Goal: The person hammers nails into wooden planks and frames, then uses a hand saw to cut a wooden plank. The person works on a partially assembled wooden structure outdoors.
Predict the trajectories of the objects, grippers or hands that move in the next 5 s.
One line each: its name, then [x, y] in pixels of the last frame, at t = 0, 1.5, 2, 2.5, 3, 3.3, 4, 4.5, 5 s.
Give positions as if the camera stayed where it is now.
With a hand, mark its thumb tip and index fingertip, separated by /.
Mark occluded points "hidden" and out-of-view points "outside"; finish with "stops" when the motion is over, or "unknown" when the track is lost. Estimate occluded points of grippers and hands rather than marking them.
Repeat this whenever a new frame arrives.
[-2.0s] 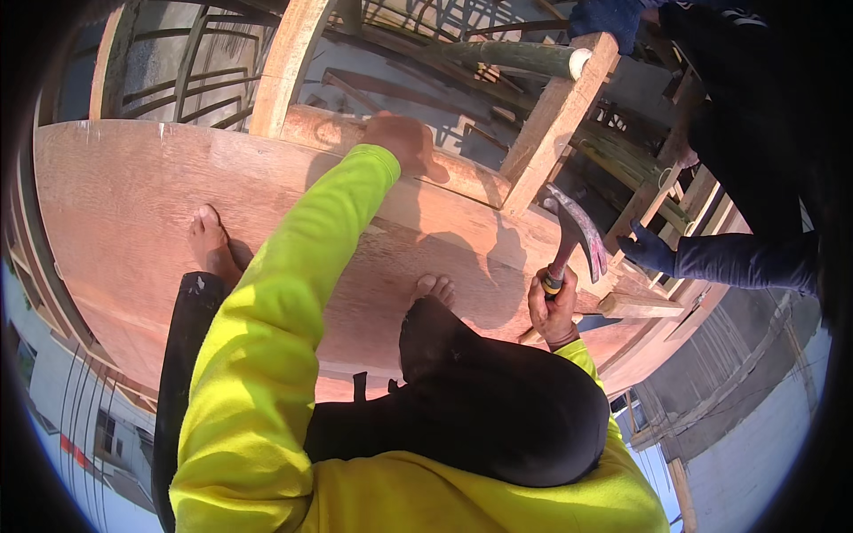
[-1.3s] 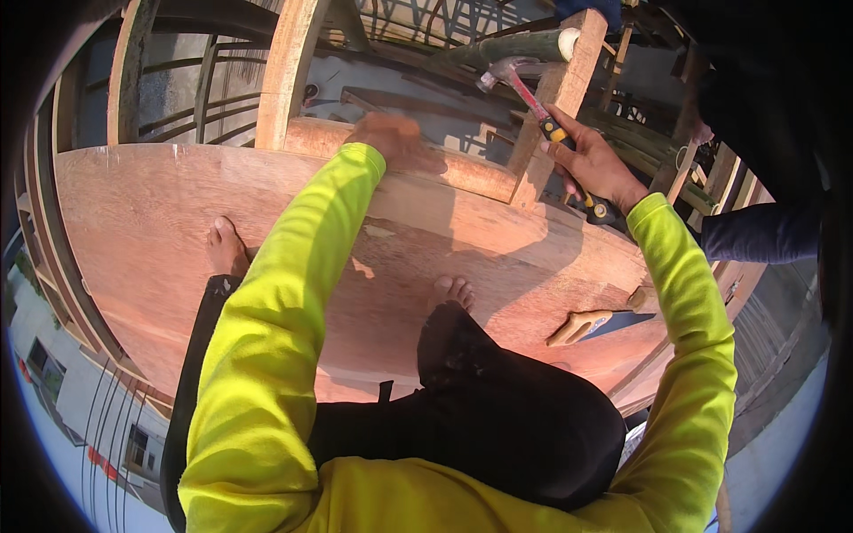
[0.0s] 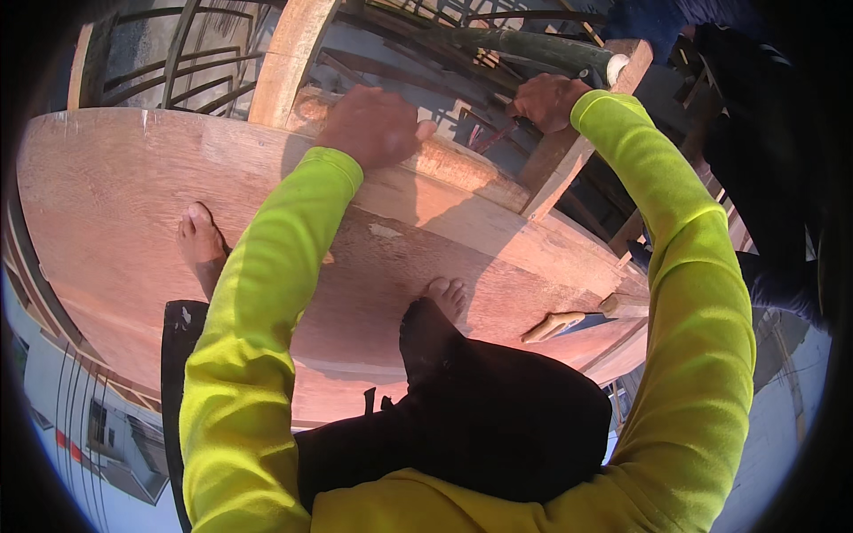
claw hammer with pink shaft and black-yellow grip: [507, 129] [503, 143] [471, 78] [444, 101] [520, 105] [580, 220] [555, 244] [600, 225] [483, 158]
left hand: [433, 134]/[400, 137] [422, 122]/[394, 132] [462, 158]/[446, 148] [467, 178]/[457, 172] [442, 148]/[430, 120] [435, 168]/[428, 133] [433, 163]/[428, 131] [442, 166]/[430, 137] [436, 169]/[419, 137]
right hand: [536, 126]/[523, 128] [536, 136]/[527, 136] [497, 90]/[488, 81] [480, 118]/[458, 109] [554, 118]/[551, 109] [558, 217]/[560, 228] [543, 240]/[541, 243] [594, 245]/[602, 237] [530, 186]/[525, 167]

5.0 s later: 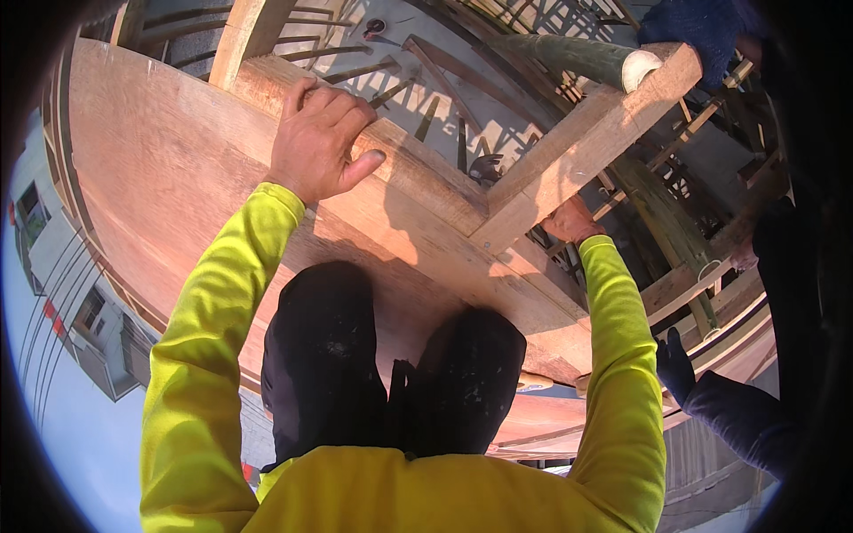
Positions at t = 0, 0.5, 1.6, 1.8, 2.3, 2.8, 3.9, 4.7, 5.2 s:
claw hammer with pink shaft and black-yellow grip: [493, 173] [480, 181] [586, 245] [608, 302] [469, 35] [400, 66] [606, 80] [571, 165] [529, 164]
short wooden plank: [367, 143] [375, 149] [380, 138] [375, 142] [386, 117] [385, 119] [383, 131] stops
left hand: [380, 158]/[369, 120] [377, 147]/[364, 108] [380, 145]/[370, 111] [387, 149]/[375, 113] [465, 202]/[454, 147] [459, 206]/[459, 155] [421, 170]/[393, 131] [395, 162]/[381, 127] [386, 163]/[376, 120]
right hand: [537, 218]/[539, 196] [520, 223]/[519, 198] [578, 276]/[591, 261] [573, 327]/[594, 305] [450, 84]/[476, 36] [403, 102]/[409, 43] [588, 132]/[616, 80] [542, 231]/[564, 167] [527, 215]/[535, 156]

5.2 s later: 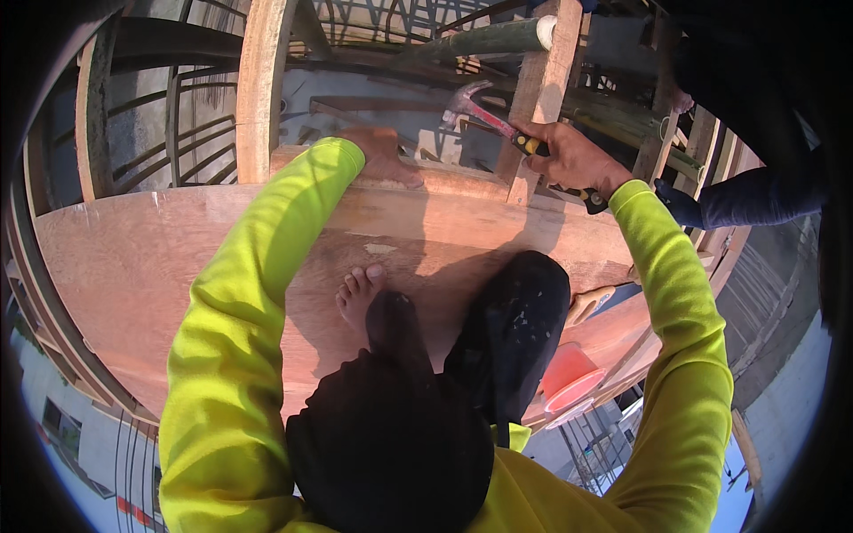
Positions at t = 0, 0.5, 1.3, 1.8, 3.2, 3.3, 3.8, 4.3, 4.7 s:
claw hammer with pink shaft and black-yellow grip: [513, 133] [497, 151] [473, 130] [407, 134] [378, 144] [390, 125] [435, 89] [381, 137] [390, 136]
short wooden plank: [392, 171] [391, 175] [391, 177] [385, 176] [379, 172] [389, 172] [395, 176] [367, 172] [379, 167]
left hand: [414, 186]/[380, 163] [413, 189]/[375, 162] [390, 170]/[369, 151] [442, 208]/[436, 188] [473, 160]/[476, 149] [474, 161]/[475, 153] [468, 197]/[431, 173] [410, 208]/[399, 166] [409, 213]/[401, 172]
right hand: [533, 166]/[512, 126] [517, 178]/[494, 137] [505, 159]/[471, 118] [442, 158]/[396, 123] [420, 168]/[378, 125] [417, 156]/[383, 108] [449, 105]/[445, 82] [402, 147]/[393, 138] [420, 149]/[401, 145]

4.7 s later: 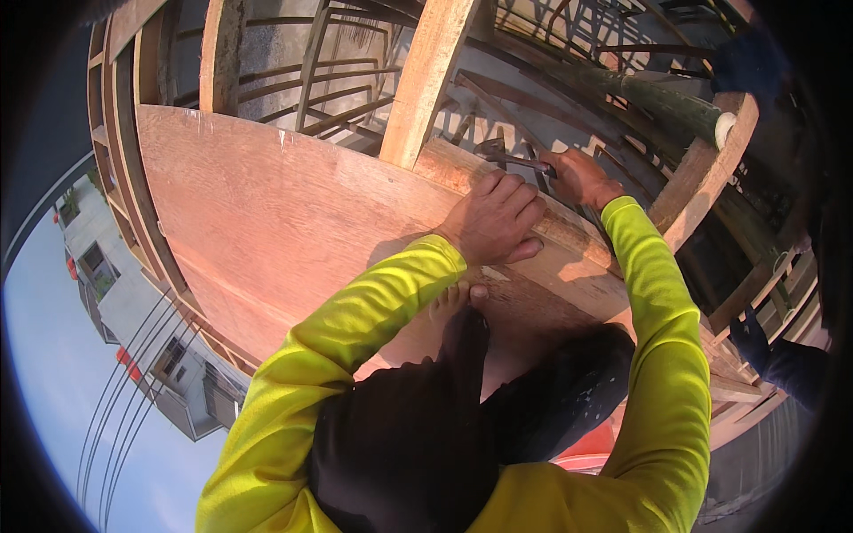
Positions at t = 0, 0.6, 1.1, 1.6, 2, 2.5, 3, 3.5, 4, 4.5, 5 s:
claw hammer with pink shaft and black-yellow grip: [536, 165] [685, 251] [594, 219] [595, 232] [585, 249] [585, 227] [673, 255] [661, 379] [661, 291] [529, 139] [522, 147]
short wooden plank: [520, 201] [531, 218] [530, 220] [534, 233] [539, 237] [535, 221] [528, 219] [528, 208] [529, 197] [507, 184] [498, 178]
left hand: [531, 257]/[539, 216] [520, 244]/[531, 201] [515, 242]/[523, 196] [515, 241]/[519, 194] [519, 242]/[523, 198] [521, 243]/[519, 201] [515, 238]/[522, 196] [515, 241]/[518, 176] [552, 247]/[555, 192] [568, 255]/[569, 204] [574, 251]/[559, 219]
right hand: [560, 191]/[543, 178] [681, 270]/[690, 260] [638, 249]/[636, 224] [629, 258]/[627, 230] [627, 271]/[624, 244] [623, 250]/[617, 229] [678, 276]/[682, 262] [644, 387]/[654, 386] [651, 335]/[671, 305] [554, 187]/[546, 145] [559, 193]/[544, 154]

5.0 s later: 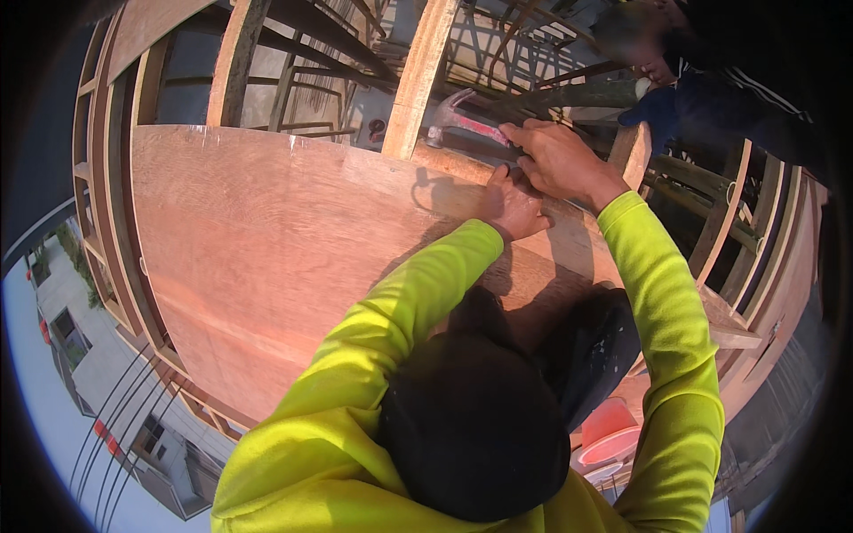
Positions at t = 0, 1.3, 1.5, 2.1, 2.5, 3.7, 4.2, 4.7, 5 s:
claw hammer with pink shaft and black-yellow grip: [496, 135] [620, 202] [644, 312] [559, 339] stops
short wooden plank: [477, 171] [509, 187] [513, 190] [523, 172] [514, 181] hidden hidden hidden hidden
left hand: [552, 219]/[533, 197] [531, 209]/[529, 187] [523, 206]/[526, 181] [515, 173]/[496, 155] [525, 187]/[511, 167] [541, 341]/[537, 340] [526, 364]/[525, 366] stops
right hand: [533, 159]/[515, 132] [630, 238]/[627, 201] [644, 337]/[648, 314] [550, 360]/[563, 344] [552, 361]/[561, 348] [600, 408]/[602, 404] [594, 401]/[599, 393] [588, 402]/[586, 400] [598, 398]/[595, 399]

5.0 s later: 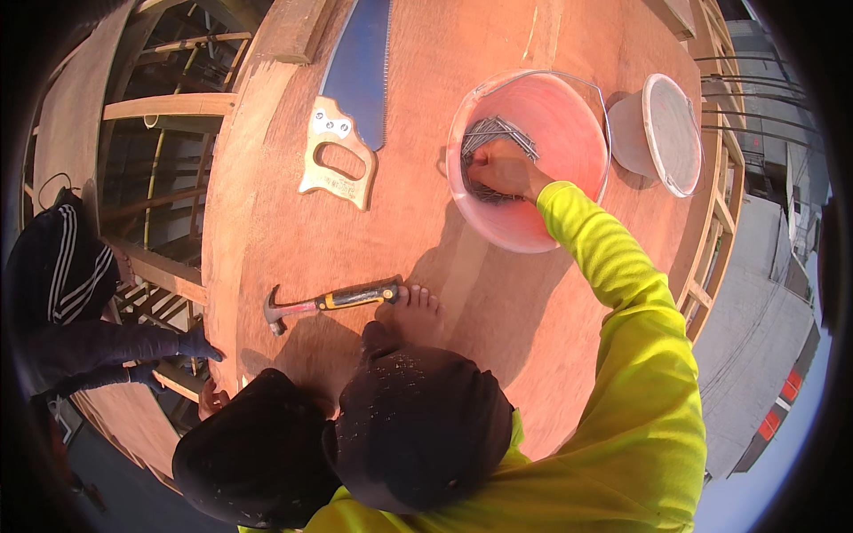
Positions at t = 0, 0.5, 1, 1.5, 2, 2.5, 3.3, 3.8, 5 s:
claw hammer with pink shaft and black-yellow grip: [324, 301] [324, 301] [309, 291] [356, 248] [343, 275] [272, 296] [246, 326] [245, 326] [252, 314]
short wooden plank: hidden [216, 350] [216, 350] [216, 350] [216, 350] [216, 350] [216, 350] [216, 350] [225, 331]
steel nail: hidden [291, 293] [256, 346] [222, 352] [227, 346] [229, 337] [231, 334] stops
left hand: [404, 293]/[406, 290] [253, 353]/[244, 333] [244, 365]/[243, 359] [216, 367]/[215, 363] [220, 361]/[216, 359] [223, 353]/[218, 347] [226, 350]/[223, 347] [226, 347]/[224, 345] [212, 338]/[226, 340]
right hand: [473, 168]/[478, 173] [279, 299]/[275, 302] [287, 329]/[280, 314] [362, 300]/[359, 283] [336, 317]/[329, 300] [275, 342]/[260, 329] [249, 347]/[225, 342] [245, 356]/[220, 349] [246, 344]/[238, 337]

